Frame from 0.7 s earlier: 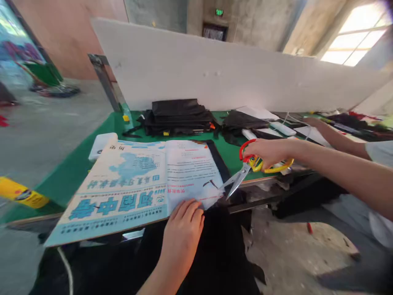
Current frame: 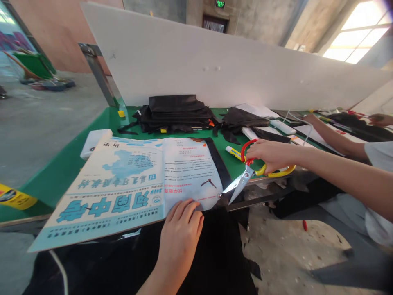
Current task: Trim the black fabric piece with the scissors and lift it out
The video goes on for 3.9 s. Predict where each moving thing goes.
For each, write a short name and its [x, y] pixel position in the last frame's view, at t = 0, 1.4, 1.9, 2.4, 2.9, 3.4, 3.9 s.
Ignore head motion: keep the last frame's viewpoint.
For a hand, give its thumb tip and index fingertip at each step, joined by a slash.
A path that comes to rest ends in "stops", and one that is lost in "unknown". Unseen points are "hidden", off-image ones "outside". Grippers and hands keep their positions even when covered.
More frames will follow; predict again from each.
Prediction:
red and yellow scissors: [253, 170] [254, 173] [257, 162] [295, 196] [281, 232] [253, 205] [249, 199]
left hand: [199, 215]/[202, 216] [196, 214]/[200, 215] [198, 213]/[200, 215] [198, 207]/[199, 210] [194, 233]/[197, 223] [202, 205]/[198, 199] [202, 199]/[195, 196]
right hand: [263, 171]/[248, 165] [264, 169]/[260, 169] [262, 167]/[256, 160] [283, 204]/[288, 201] [262, 221]/[264, 222] [235, 193]/[241, 202] [231, 192]/[236, 196]

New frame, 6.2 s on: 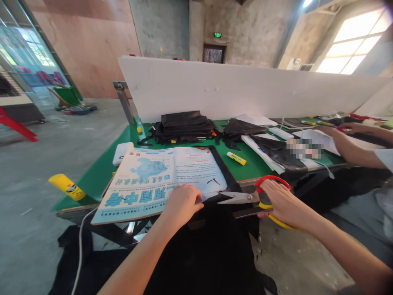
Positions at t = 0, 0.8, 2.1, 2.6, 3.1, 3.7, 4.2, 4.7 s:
red and yellow scissors: [258, 199] [247, 179] [246, 181] hidden hidden [248, 186] [242, 188] [240, 190]
left hand: [204, 205]/[205, 204] [201, 201]/[202, 203] [200, 199]/[199, 201] [199, 200]/[199, 201] [199, 200]/[198, 201] stops
right hand: [260, 212]/[261, 194] [254, 186]/[244, 175] [249, 188]/[245, 179] unknown

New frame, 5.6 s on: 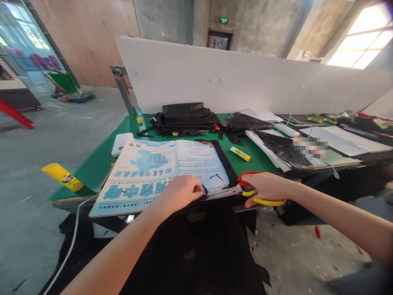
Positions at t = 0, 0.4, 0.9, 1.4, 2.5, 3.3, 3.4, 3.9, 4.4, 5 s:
red and yellow scissors: [242, 189] [239, 190] [237, 191] [237, 192] [230, 195] [228, 192] [228, 191] [229, 190] [228, 190] [231, 187]
black fabric piece: [227, 165] [225, 165] [223, 165] [223, 165] [220, 166] [218, 165] stops
right hand: [248, 207]/[247, 189] [245, 207]/[243, 187] [240, 206]/[241, 188] [241, 206]/[246, 190] [232, 210]/[239, 192] [232, 195]/[236, 185] [233, 194]/[235, 184] [236, 189]/[237, 185] [234, 186]/[237, 182] [237, 188]/[241, 180]

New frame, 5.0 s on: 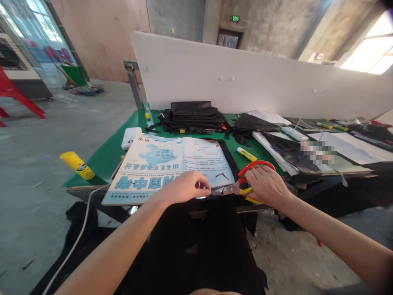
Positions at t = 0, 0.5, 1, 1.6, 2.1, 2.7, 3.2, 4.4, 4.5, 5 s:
red and yellow scissors: [238, 187] [232, 186] [230, 184] [229, 191] [254, 233] [255, 222] [237, 209] [230, 201] stops
black fabric piece: [231, 162] [228, 161] [227, 160] [231, 165] [231, 165] [236, 167] [237, 167] [235, 166] stops
small pointed black fabric scrap: [216, 192] [214, 193] [214, 191] [212, 188] [165, 155] [160, 157] stops
left hand: [211, 192]/[210, 193] [211, 193]/[210, 194] [211, 192]/[209, 193] [209, 183]/[208, 185] [170, 159]/[172, 151] [204, 205]/[202, 204] [205, 199]/[203, 206] stops
right hand: [244, 187]/[248, 180] [239, 187]/[240, 178] [236, 178]/[238, 179] [239, 183]/[238, 185] [261, 234]/[260, 231] [254, 221]/[261, 221] [238, 203]/[243, 205] [227, 197]/[234, 199] [227, 196]/[234, 200] [227, 198]/[233, 202]

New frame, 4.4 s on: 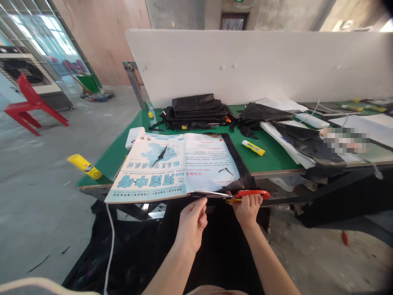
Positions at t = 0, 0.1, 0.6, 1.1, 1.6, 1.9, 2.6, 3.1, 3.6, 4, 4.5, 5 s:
red and yellow scissors: [233, 197] [233, 198] [232, 198] [232, 197] [231, 196] [231, 196] [238, 201] [240, 203] [228, 200] [229, 196] [224, 195] [223, 195]
left hand: [206, 199]/[203, 206] [206, 199]/[203, 207] [207, 199]/[203, 207] [208, 199]/[202, 207] [207, 199]/[203, 205] [207, 199]/[202, 205] [206, 204]/[201, 212] [206, 213]/[201, 223] [208, 233]/[214, 253] [200, 220]/[206, 235] [199, 223]/[204, 238] [198, 223]/[203, 236]
right hand: [231, 193]/[239, 195] [230, 193]/[238, 196] [230, 195]/[238, 199] [233, 194]/[238, 199] [232, 193]/[238, 197] [232, 193]/[238, 196] [240, 194]/[243, 200] [238, 201]/[248, 199] [227, 195]/[237, 199] [226, 195]/[236, 193] [224, 192]/[232, 197] [223, 190]/[230, 195]

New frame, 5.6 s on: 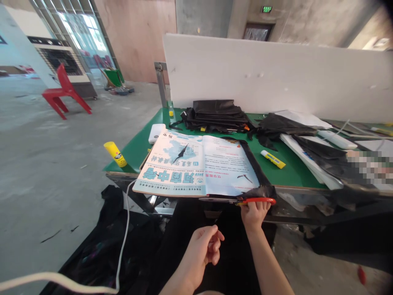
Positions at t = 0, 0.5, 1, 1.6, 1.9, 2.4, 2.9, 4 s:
red and yellow scissors: [241, 202] [283, 236] [308, 168] [294, 165] [299, 168] stops
black fabric piece: [255, 168] [255, 168] [256, 169] [258, 152] [220, 133] [178, 152] [177, 160] [247, 160]
blue and white workbook: [196, 166] [196, 166] [196, 166] [196, 166] [196, 166] [196, 166] [169, 174] [239, 182]
left hand: [216, 225]/[222, 241] [212, 232]/[213, 247] [263, 214]/[268, 210] [267, 172]/[272, 169] [231, 151]/[224, 148] [147, 193]/[153, 197] [150, 192]/[153, 192] [250, 211]/[261, 235]
right hand: [241, 199]/[246, 203] [268, 219]/[278, 227] [309, 177]/[320, 175] [297, 163]/[306, 160] [254, 181]/[257, 167] [197, 185]/[193, 164] [186, 190]/[180, 176] [299, 189]/[291, 171]

